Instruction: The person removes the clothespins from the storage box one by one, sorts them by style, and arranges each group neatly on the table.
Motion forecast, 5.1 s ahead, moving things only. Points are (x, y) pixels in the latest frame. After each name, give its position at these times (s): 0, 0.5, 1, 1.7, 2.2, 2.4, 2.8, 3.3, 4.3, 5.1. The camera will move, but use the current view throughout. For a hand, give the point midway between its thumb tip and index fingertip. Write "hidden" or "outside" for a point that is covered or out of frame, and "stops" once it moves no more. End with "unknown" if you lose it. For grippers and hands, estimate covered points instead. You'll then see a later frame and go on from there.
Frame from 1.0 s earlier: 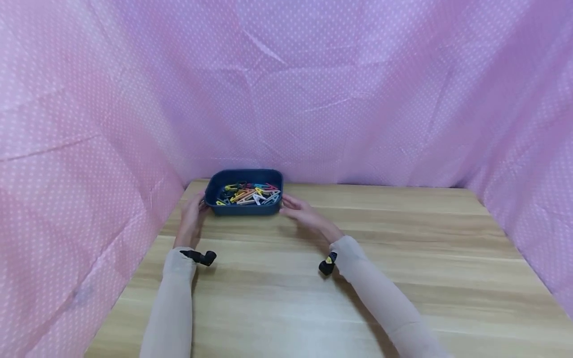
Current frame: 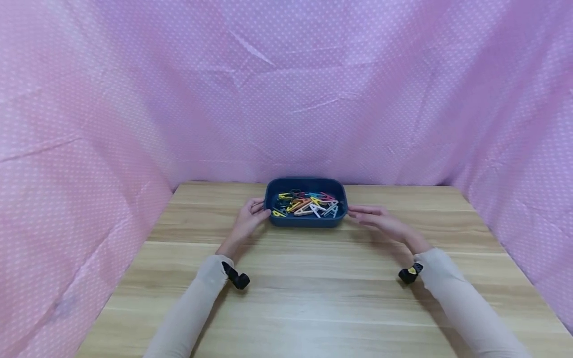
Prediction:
dark blue storage box: (306, 202) (325, 207) stops
white clothespin: (316, 210) (316, 210) (316, 210) (316, 210) (316, 210) (316, 210) (316, 210) (325, 210) (342, 210) (334, 204)
left hand: (265, 206) (284, 211) (286, 214) (287, 196) (302, 199) (311, 202) (329, 210) (346, 216) (338, 216) (323, 209)
right hand: (353, 213) (377, 218) (380, 219) (369, 201) stops

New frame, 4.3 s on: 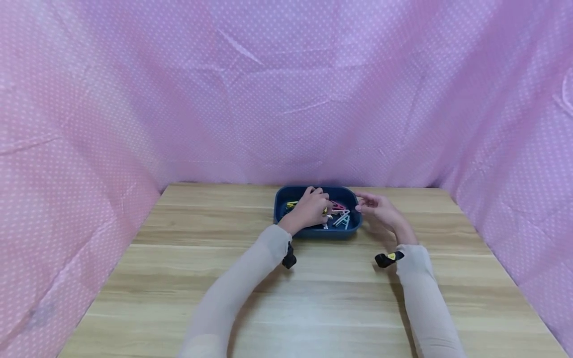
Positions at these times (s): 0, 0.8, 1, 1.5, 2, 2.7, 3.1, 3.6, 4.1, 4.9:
white clothespin: (326, 219) (315, 214) (313, 209) (287, 189) (257, 188) (254, 200) stops
left hand: (327, 217) (313, 210) (307, 205) (277, 187) (246, 187) (245, 201) (246, 204) stops

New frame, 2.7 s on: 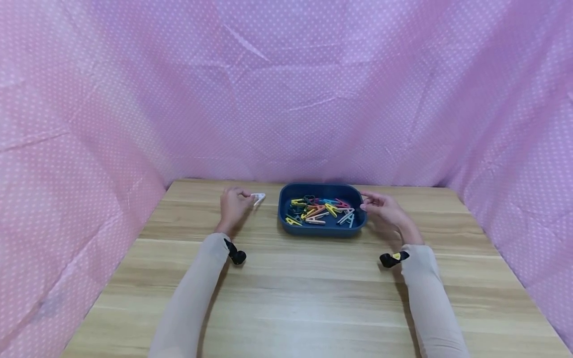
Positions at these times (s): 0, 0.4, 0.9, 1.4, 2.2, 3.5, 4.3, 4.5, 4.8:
left hand: (249, 198) (250, 202) (252, 203) (251, 203) (254, 204) (273, 184) (339, 195) (342, 199) (342, 207)

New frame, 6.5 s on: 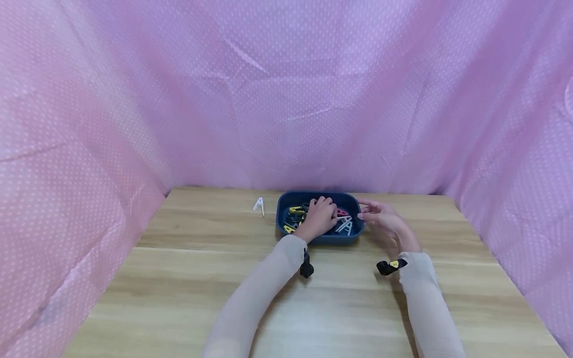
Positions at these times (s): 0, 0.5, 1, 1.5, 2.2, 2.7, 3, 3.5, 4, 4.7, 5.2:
pale pink clothespin: (344, 222) (342, 219) (343, 212) (327, 195) (278, 182) (249, 188) (245, 197) (245, 203) (248, 204) stops
left hand: (334, 220) (333, 216) (334, 210) (317, 195) (267, 186) (238, 194) (234, 200) (235, 204) (238, 207) (241, 211) (241, 212)

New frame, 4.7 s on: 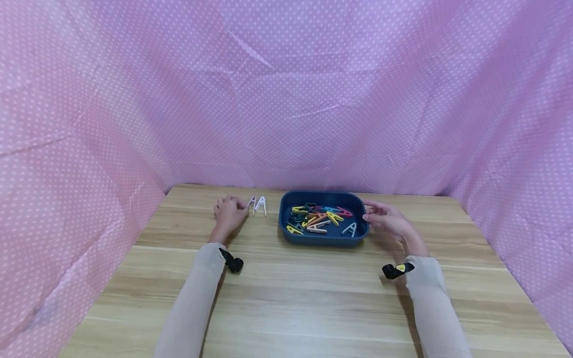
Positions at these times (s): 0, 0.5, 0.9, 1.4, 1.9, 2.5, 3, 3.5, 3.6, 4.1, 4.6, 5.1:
left hand: (243, 210) (243, 211) (243, 210) (242, 210) (242, 211) (243, 207) (254, 197) (299, 191) (310, 194) (339, 217) (347, 228) (345, 231)

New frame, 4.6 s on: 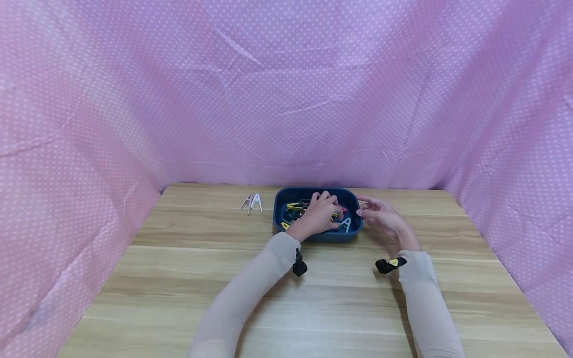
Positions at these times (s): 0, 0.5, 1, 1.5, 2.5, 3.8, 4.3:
light blue clothespin: (345, 225) (344, 225) (344, 223) (341, 222) (328, 203) (273, 190) (256, 189)
left hand: (341, 224) (339, 227) (335, 224) (331, 219) (316, 202) (262, 193) (245, 193)

